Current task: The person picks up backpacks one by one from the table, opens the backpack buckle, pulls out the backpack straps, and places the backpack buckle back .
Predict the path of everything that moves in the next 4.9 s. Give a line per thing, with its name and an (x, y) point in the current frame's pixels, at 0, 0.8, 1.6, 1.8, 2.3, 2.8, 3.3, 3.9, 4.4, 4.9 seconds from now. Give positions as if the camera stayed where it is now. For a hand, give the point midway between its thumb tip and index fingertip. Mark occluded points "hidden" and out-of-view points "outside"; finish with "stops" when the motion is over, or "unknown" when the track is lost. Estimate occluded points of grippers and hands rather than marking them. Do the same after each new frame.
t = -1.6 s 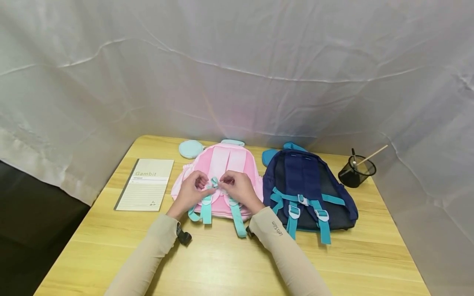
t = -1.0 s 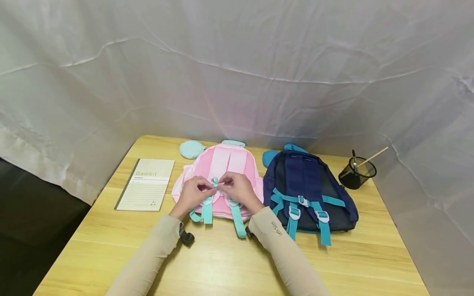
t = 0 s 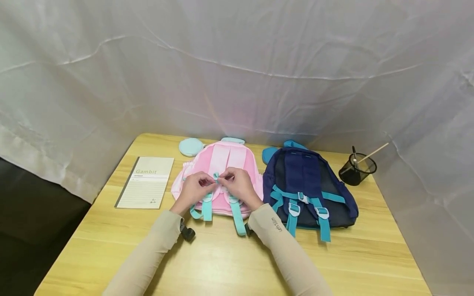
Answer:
left hand: (217, 184) (218, 187) (218, 185) (218, 185) (219, 183) (219, 184) (220, 173) stops

